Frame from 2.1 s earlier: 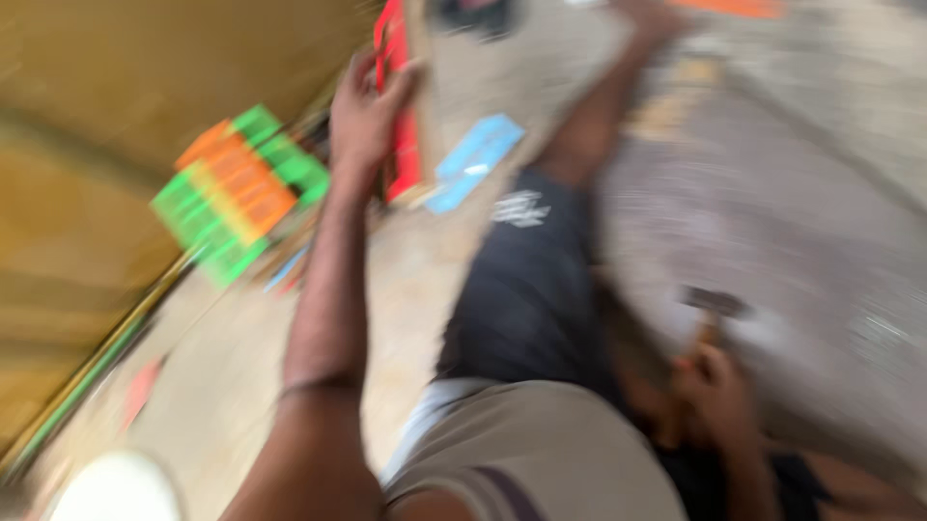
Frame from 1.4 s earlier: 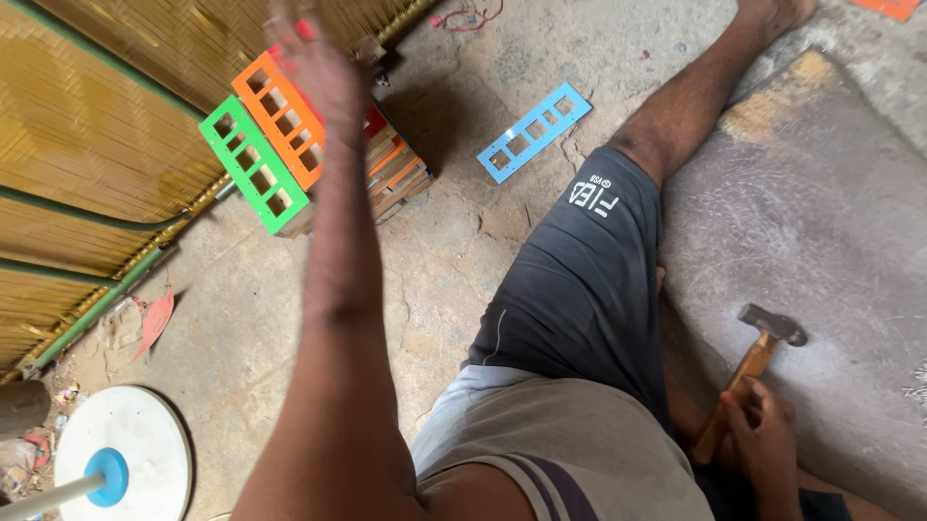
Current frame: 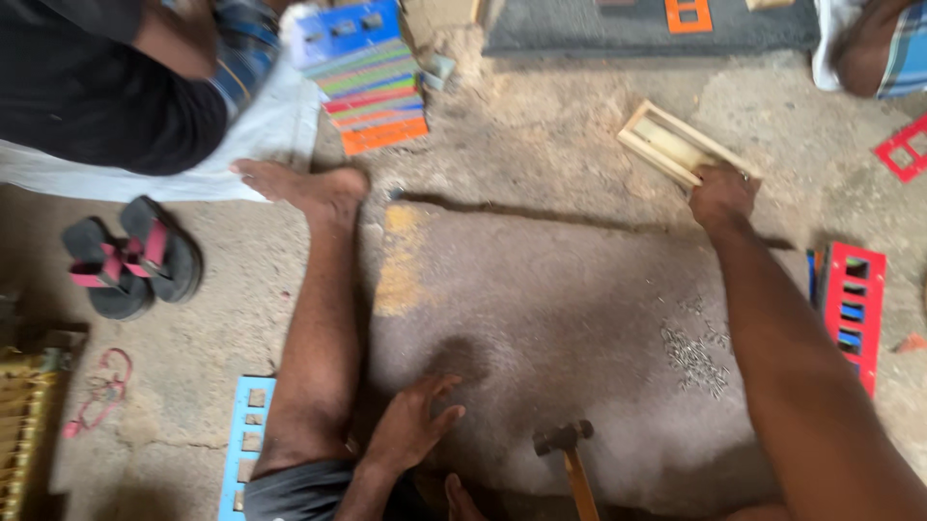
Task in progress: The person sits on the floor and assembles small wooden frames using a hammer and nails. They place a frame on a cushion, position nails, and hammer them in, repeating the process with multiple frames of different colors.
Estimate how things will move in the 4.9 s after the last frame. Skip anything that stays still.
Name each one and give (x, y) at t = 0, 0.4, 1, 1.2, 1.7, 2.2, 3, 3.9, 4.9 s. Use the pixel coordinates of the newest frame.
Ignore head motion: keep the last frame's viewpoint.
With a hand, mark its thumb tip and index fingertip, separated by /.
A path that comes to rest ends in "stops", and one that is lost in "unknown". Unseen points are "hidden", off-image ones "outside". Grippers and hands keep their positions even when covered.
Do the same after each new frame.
hammer with wooden handle: (577, 478) (577, 478) (577, 478) (577, 478) (577, 478) (577, 478) outside (673, 479) outside
bare wooden frame: (687, 149) (527, 307) (487, 385) (491, 382) (484, 390) (459, 388) (545, 418) (498, 390) (498, 403)
red faceplate with cutouts: (852, 318) (852, 318) (852, 318) (852, 318) (852, 318) (852, 318) (852, 318) (852, 318) (887, 330)
left hand: (461, 412)/(457, 378) (421, 353)/(405, 329) (428, 358)/(415, 334) (434, 362)/(422, 346) (429, 364)/(421, 361) (439, 375)/(409, 334) (541, 389)/(531, 346) (557, 420)/(511, 352) (550, 423)/(524, 360)
right hand: (681, 179)/(692, 157) (574, 326)/(560, 334) outside unknown

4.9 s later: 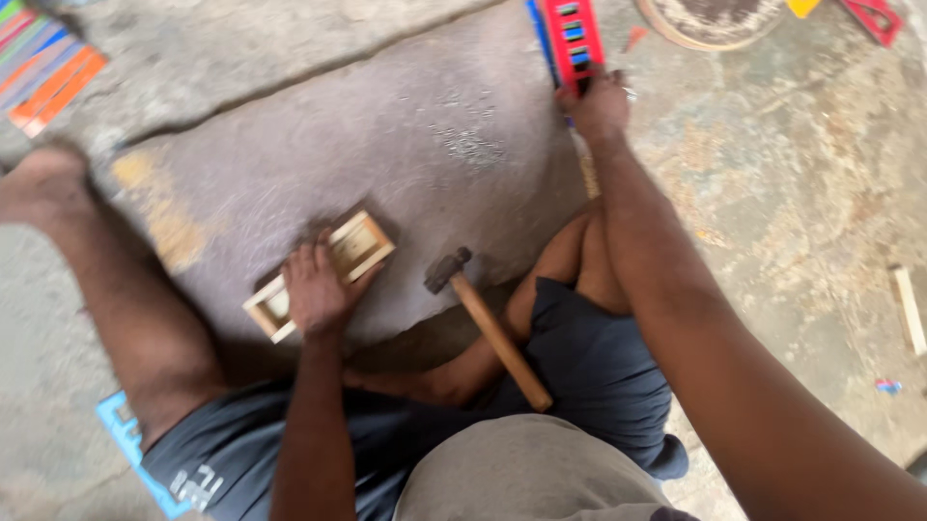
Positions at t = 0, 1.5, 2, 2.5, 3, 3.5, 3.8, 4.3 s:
bare wooden frame: (319, 275) (338, 265) (311, 259) (302, 266) stops
red faceplate with cutouts: (574, 32) (336, 256) (306, 253) (298, 260) stops
left hand: (381, 266)/(324, 229) (295, 324)/(278, 280) (276, 314)/(250, 296) (319, 255)/(283, 230) (462, 151)/(446, 146) (447, 168)/(445, 165) (450, 170)/(447, 166) (340, 228)/(344, 213)
right hand: (552, 83)/(590, 47) (385, 255)/(350, 217) (367, 246)/(357, 228) (360, 246)/(359, 230) (347, 236)/(339, 217) (343, 238)/(340, 221) (343, 238)/(336, 219) (360, 240)/(350, 223)

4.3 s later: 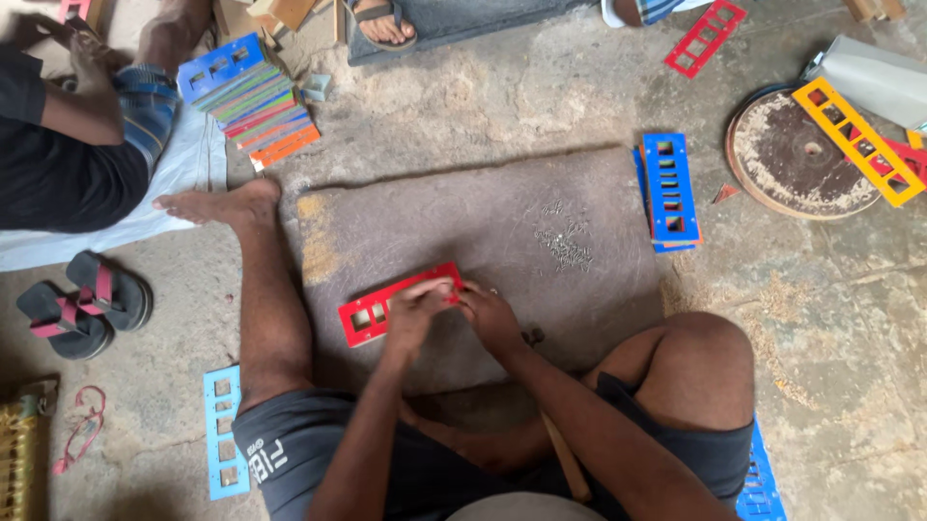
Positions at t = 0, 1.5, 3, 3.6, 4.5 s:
hammer with wooden handle: (558, 434) (512, 342) (536, 394) (517, 384) (506, 354)
bare wooden frame: (403, 310) (404, 313) (409, 307) (432, 290) (432, 290)
red faceplate with cutouts: (401, 304) (404, 309) (408, 303) (429, 285) (429, 285)
left hand: (445, 288)/(450, 278) (450, 309)/(447, 302) (383, 343)/(371, 298) (532, 283)/(524, 270) (373, 323)/(374, 313)
right hand: (456, 303)/(452, 287) (509, 365)/(516, 329) (528, 412)/(541, 418) (504, 391)/(519, 371) (493, 370)/(500, 327)

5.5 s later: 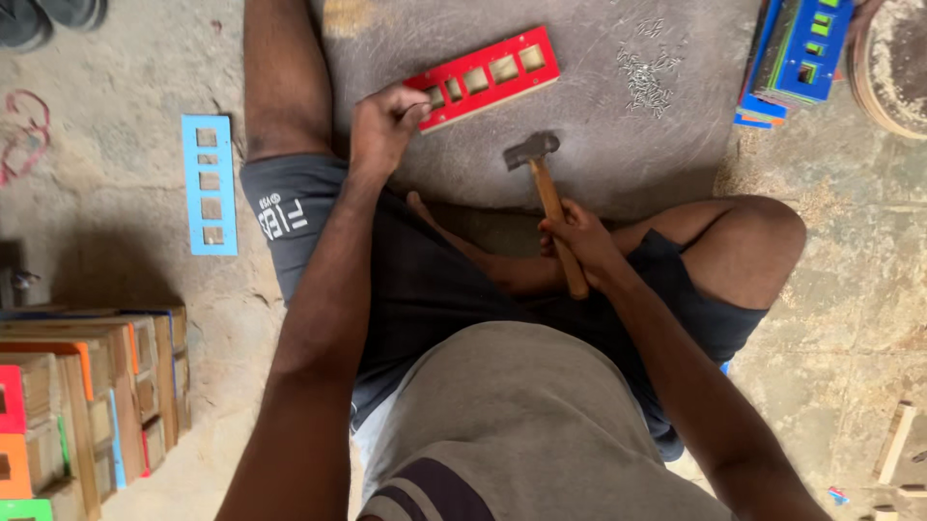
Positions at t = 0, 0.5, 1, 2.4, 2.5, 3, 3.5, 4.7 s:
hammer with wooden handle: (552, 210) (522, 180) (518, 144) (515, 225) (515, 225) (513, 231) (496, 243) (547, 181)
bare wooden frame: (481, 87) (485, 81) (485, 85) (429, 99) (431, 109) (426, 114) (426, 114) (440, 111)
red faceplate with cutouts: (479, 78) (484, 75) (484, 79) (427, 91) (430, 103) (428, 106) (428, 106) (439, 103)
left hand: (423, 108)/(422, 103) (437, 122)/(440, 113) (439, 133)/(437, 95) (380, 100)/(366, 98) (383, 120)/(345, 128) (540, 75)/(530, 44) (610, 78)/(606, 64) (404, 105)/(396, 86)
right hand: (544, 219)/(545, 220) (520, 218)/(528, 213) (519, 185)/(529, 162) (486, 100)/(501, 88) (484, 93)/(501, 82) (516, 224)/(523, 174) (500, 213)/(500, 179) (540, 182)/(546, 146)

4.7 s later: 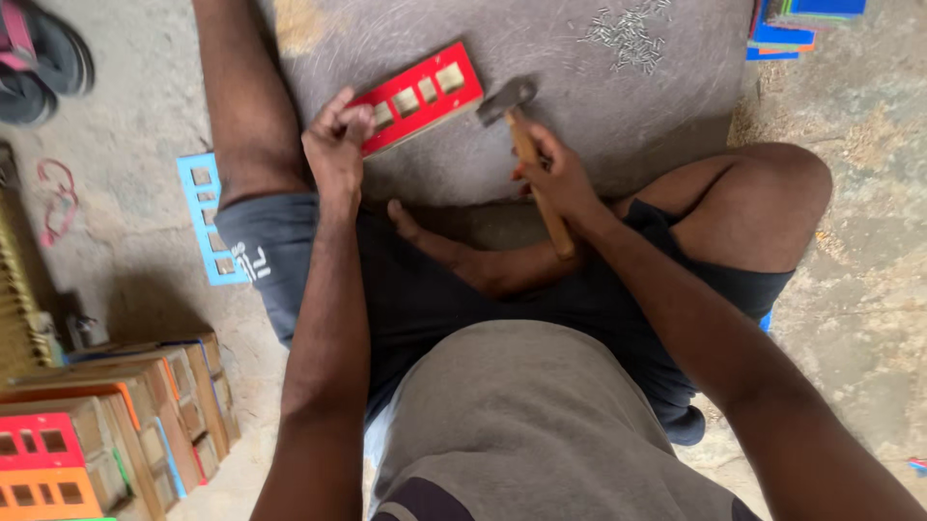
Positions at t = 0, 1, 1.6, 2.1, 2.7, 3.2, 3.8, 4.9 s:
hammer with wooden handle: (532, 162) (521, 131) (628, 183) (551, 186) (524, 164) (532, 168) (522, 167) (488, 144)
bare wooden frame: (411, 106) (405, 110) (416, 117) (457, 80) (456, 76) (456, 76) (464, 78) (470, 80)
red faceplate with cutouts: (408, 98) (402, 105) (413, 112) (456, 77) (453, 71) (453, 71) (460, 76) (468, 76)
left hand: (364, 112)/(354, 94) (456, 99)/(452, 88) (454, 110)/(431, 56) (504, 73)/(489, 14) (520, 12)/(528, 5) (390, 98)/(392, 91) (445, 114)/(440, 105) (440, 128)/(398, 72)
right hand: (520, 166)/(523, 126) (521, 171)/(530, 150) (527, 179)/(540, 153) (537, 205)/(547, 206) (519, 182)/(527, 193) (520, 190)/(525, 192) (520, 205)/(533, 199) (501, 178)/(506, 161)

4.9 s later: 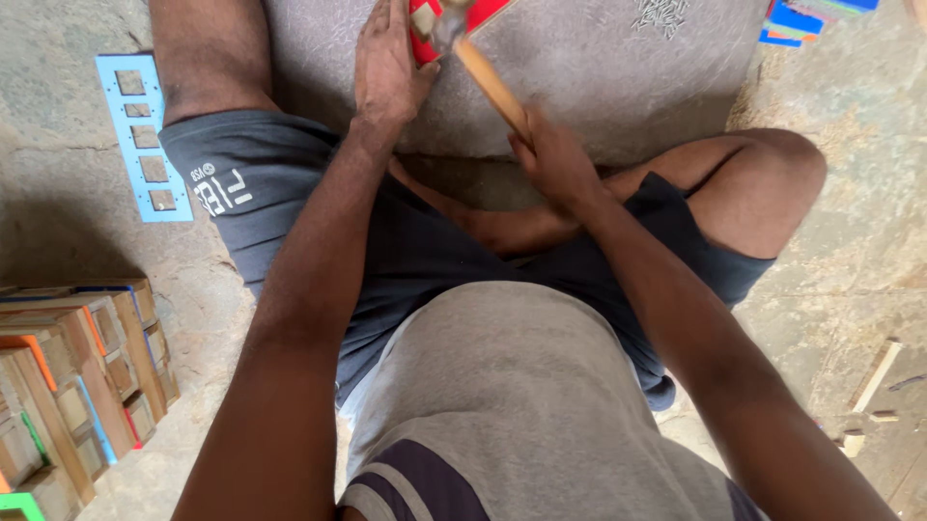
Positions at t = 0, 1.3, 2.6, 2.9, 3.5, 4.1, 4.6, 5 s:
hammer with wooden handle: (495, 90) (539, 124) (530, 124) (528, 123) (528, 129) (538, 208) stops
bare wooden frame: (469, 13) (421, 1) (2, 368) hidden hidden hidden hidden hidden
red faceplate with cutouts: (466, 9) outside outside hidden hidden hidden hidden hidden
light blue faceplate with cutouts: (143, 137) (143, 137) (143, 137) (136, 129) (68, 129) (533, 96) (511, 90) outside
left hand: (436, 64)/outside (429, 47)/outside (130, 180)/(104, 144) (192, 130)/(113, 124) (92, 184)/(108, 150) (498, 171)/(501, 105) (437, 113)/(436, 72) (441, 105)/(441, 87)
right hand: (508, 130)/(516, 112) (526, 147)/(548, 131) (504, 152)/(525, 96) (507, 167)/(511, 114) (506, 147)/(521, 94) (505, 130)/(495, 103) (509, 124)/(490, 107) (634, 63)/(618, 31)

